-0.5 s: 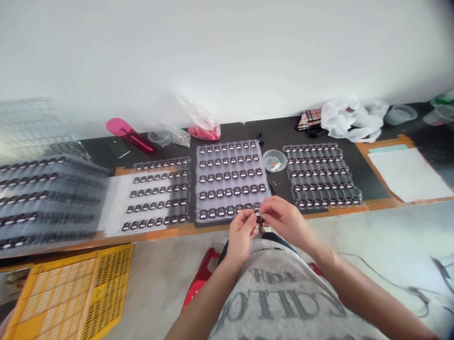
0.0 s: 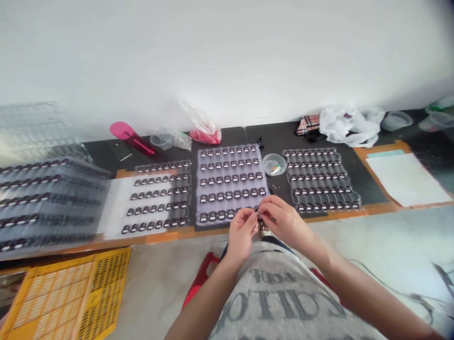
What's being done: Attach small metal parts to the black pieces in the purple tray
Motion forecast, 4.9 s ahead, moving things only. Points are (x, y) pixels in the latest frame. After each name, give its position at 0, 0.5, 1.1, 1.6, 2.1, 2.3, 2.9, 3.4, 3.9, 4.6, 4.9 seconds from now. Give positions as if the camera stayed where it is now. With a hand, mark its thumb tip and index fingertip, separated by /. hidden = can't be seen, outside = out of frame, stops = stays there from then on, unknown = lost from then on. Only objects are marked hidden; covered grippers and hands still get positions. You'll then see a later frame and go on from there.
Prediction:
small black plastic piece: (258, 214) (257, 209) (258, 201) (259, 199) (257, 198) (257, 198) (258, 200) (258, 200) (259, 200) (263, 207) (266, 205)
left hand: (257, 213)/(255, 216) (256, 208)/(255, 211) (257, 202)/(255, 204) (258, 199)/(256, 202) (257, 199)/(255, 201) (257, 200)/(255, 201) (257, 200)/(254, 202) (257, 201)/(254, 202) (257, 202)/(255, 206) (264, 208)/(261, 213) (266, 207)/(265, 210)
right hand: (265, 213)/(260, 216) (265, 208)/(260, 211) (265, 201)/(262, 205) (267, 199)/(263, 203) (266, 200)/(261, 200) (266, 201)/(261, 202) (267, 201)/(262, 205) (265, 202)/(260, 202) (264, 203)/(262, 198) (266, 209)/(265, 204) (269, 206)/(269, 202)

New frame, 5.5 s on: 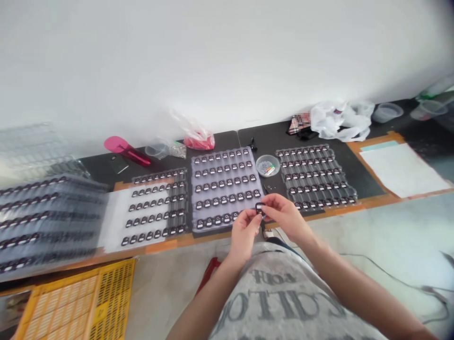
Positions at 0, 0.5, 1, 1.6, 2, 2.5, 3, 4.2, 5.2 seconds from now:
right hand: (262, 207)/(263, 203) (262, 208)/(260, 203) (262, 205)/(259, 202) (264, 204)/(258, 204) (266, 204)/(259, 205) (266, 207)/(263, 211) (266, 204)/(263, 205) (274, 198)/(273, 197) (261, 208)/(259, 211)

